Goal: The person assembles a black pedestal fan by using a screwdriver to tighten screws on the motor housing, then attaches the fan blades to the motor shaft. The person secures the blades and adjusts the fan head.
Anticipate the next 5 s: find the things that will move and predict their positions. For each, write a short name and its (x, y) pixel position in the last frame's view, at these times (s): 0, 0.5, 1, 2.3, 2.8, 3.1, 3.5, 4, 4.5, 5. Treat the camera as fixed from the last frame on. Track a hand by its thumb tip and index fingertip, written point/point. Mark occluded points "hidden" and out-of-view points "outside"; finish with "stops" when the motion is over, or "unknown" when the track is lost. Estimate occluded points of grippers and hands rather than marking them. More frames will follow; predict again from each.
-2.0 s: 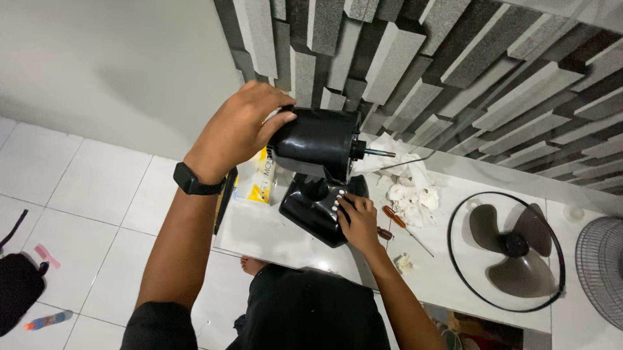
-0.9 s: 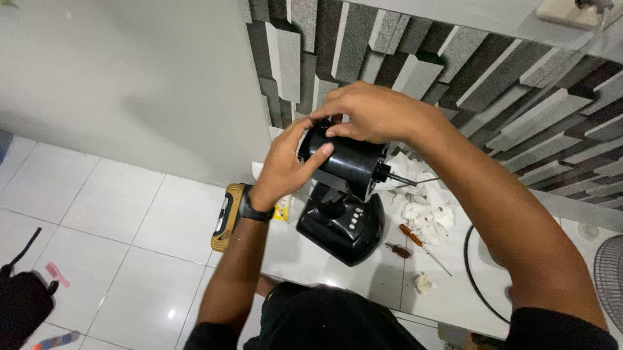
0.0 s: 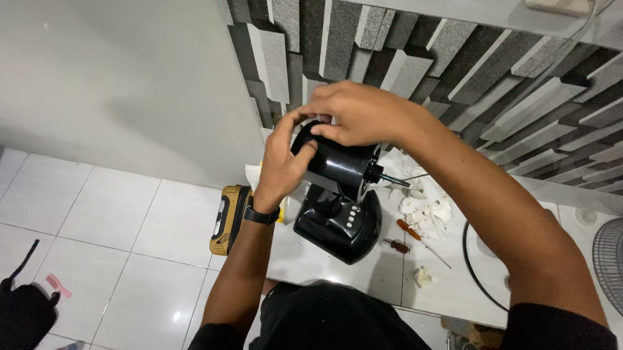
black fan body with motor and base: (337, 175) (338, 176) (347, 179) (368, 178) (368, 174) (356, 172) (356, 172) (357, 179) (351, 178) (347, 175)
left hand: (312, 139)/(308, 110) (302, 127)/(307, 113) (320, 130)/(320, 118) (352, 122)/(354, 109) (338, 129)/(335, 106) (314, 163)/(311, 150) (314, 163)/(311, 150) (327, 128)/(329, 112) (319, 122)/(321, 94) (323, 128)/(322, 113)
right hand: (317, 136)/(301, 117) (313, 129)/(304, 117) (353, 105)/(344, 91) (404, 135)/(399, 135) (366, 201)/(366, 201) (345, 224)/(361, 222) (382, 195)/(383, 197) (382, 128)/(379, 113) (331, 129)/(323, 110) (327, 128)/(333, 114)

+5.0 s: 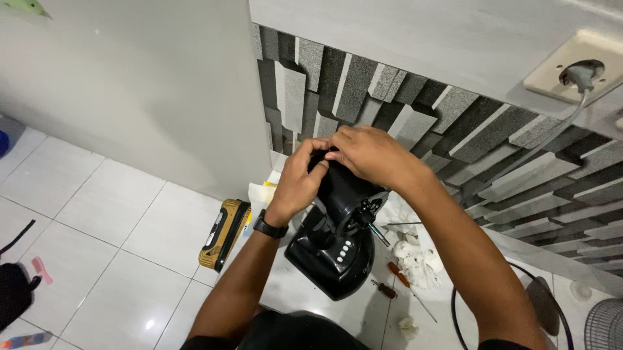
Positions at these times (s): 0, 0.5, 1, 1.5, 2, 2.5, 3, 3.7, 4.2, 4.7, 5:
black fan body with motor and base: (341, 206) (337, 205) (325, 201) (316, 210) (330, 209) (350, 218) (343, 217) (344, 221) (345, 222) (334, 226) (337, 223)
left hand: (324, 159)/(325, 145) (322, 163)/(329, 145) (325, 160)/(340, 143) (312, 203)/(337, 154) (324, 220)/(344, 167) (335, 228)/(353, 175) (322, 231)/(355, 175) (319, 231)/(358, 176) (324, 236)/(359, 182) (341, 194)/(338, 179) (347, 195)/(345, 178)
right hand: (327, 160)/(336, 147) (327, 160)/(336, 149) (329, 161)/(329, 146) (324, 170)/(328, 162) (325, 175)/(342, 161) (371, 170)/(368, 162) (363, 171)/(364, 166) (370, 175)/(367, 171) (364, 192)/(364, 177) (321, 217)/(344, 188) (326, 218)/(350, 194)

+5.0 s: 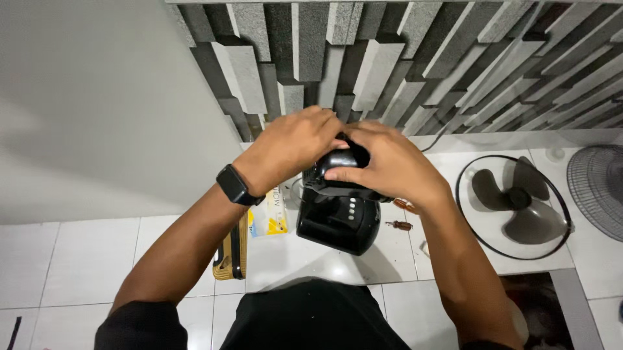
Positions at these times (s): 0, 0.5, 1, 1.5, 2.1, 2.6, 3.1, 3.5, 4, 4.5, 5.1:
black fan body with motor and base: (341, 181) (344, 182) (344, 175) (344, 178) (344, 180) (343, 181) (346, 179) (347, 179) (349, 172) (359, 172) (366, 168)
left hand: (344, 147)/(334, 132) (343, 170)/(334, 120) (338, 154)/(332, 136) (341, 160)/(337, 127) (346, 169)/(336, 128) (348, 170)/(337, 130) (348, 173)/(337, 133) (342, 169)/(335, 132) (338, 170)/(332, 135) (335, 163)/(324, 125) (337, 142)/(316, 116)
right hand: (333, 180)/(344, 147) (329, 151)/(357, 145) (332, 144)/(350, 145) (331, 136)/(354, 151) (334, 142)/(355, 149) (327, 144)/(350, 151) (328, 141)/(349, 148) (325, 136)/(344, 148) (382, 181)/(368, 138) (384, 203)/(371, 133) (384, 200)/(379, 120)

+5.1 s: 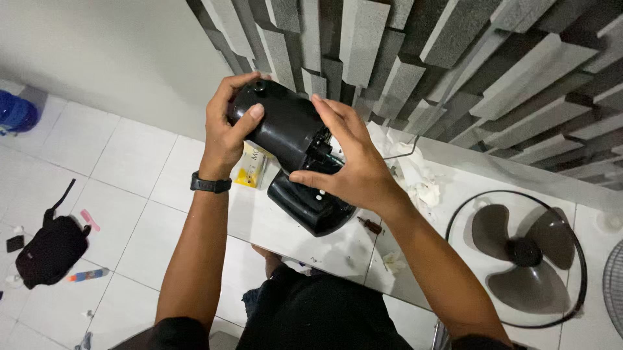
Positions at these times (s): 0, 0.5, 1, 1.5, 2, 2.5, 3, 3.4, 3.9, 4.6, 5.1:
left hand: (261, 109)/(258, 78) (265, 91)/(254, 89) (269, 90)/(256, 88) (270, 91)/(258, 80) (274, 91)/(263, 87) (274, 90)/(264, 88) (278, 85)/(267, 76) (253, 107)/(222, 84) (299, 139)/(239, 100) (302, 135)/(254, 88) (283, 138)/(230, 95)
right hand: (291, 181)/(312, 96) (314, 157)/(305, 112) (320, 154)/(311, 112) (324, 140)/(311, 117) (321, 135)/(308, 115) (322, 135)/(311, 114) (320, 136)/(309, 111) (323, 132)/(319, 107) (302, 90)/(292, 69) (283, 87)/(260, 83) (300, 81)/(276, 69)

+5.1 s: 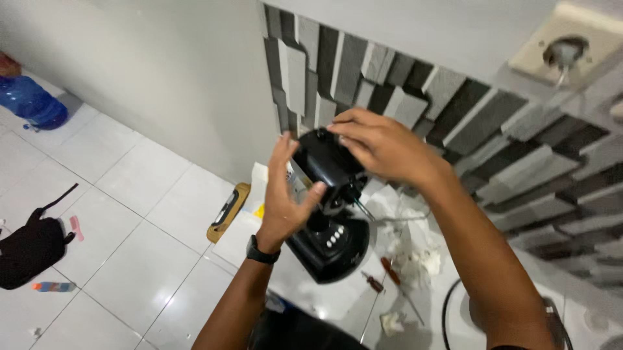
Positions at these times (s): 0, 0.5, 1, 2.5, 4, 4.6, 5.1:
black fan body with motor and base: (328, 185) (317, 193) (334, 194) (327, 194) stops
translucent three-blade fan propeller: (512, 346) (512, 346) (512, 346) (512, 346) (497, 322) (441, 308) (448, 314)
left hand: (320, 184)/(287, 141) (328, 226)/(309, 201) (330, 217)/(328, 191) (445, 322)/(440, 310) (488, 342)/(464, 335) (450, 331)/outside (477, 348)/(457, 334)
right hand: (345, 145)/(329, 132) (349, 220)/(344, 210) (357, 264)/(354, 251) outside (572, 315)/(557, 331) (571, 308)/(567, 301) (475, 306)/(481, 291)

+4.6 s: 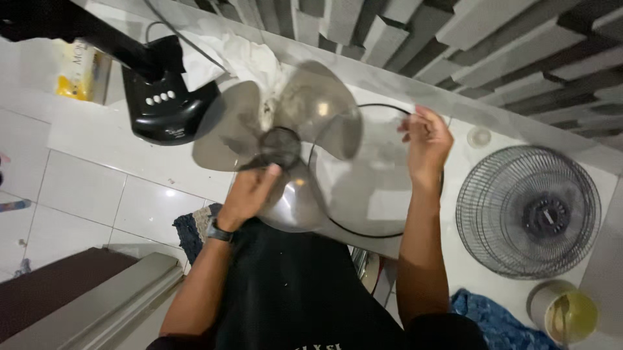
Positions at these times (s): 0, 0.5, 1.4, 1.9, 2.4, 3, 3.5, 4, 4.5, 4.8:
translucent three-blade fan propeller: (280, 147) (273, 152) (160, 99) (97, 93) (84, 95) (68, 67) (114, 105) (149, 132) (158, 140) (135, 140)
left hand: (273, 169)/(266, 193) (291, 180)/(279, 171) (143, 146)/(100, 90) (47, 138)/outside (34, 129)/outside (28, 93)/outside (41, 123)/(12, 128) (76, 153)/(41, 171) (124, 155)/(112, 147) (107, 152)/(88, 147)
right hand: (413, 116)/(414, 109) (350, 135)/(353, 117) (149, 138)/(112, 92) (98, 115)/(82, 81) (79, 108)/(67, 101) (25, 72)/(26, 65) (120, 122)/(93, 94) (146, 144)/(122, 143) (140, 157)/(114, 151) (168, 131)/(141, 95)

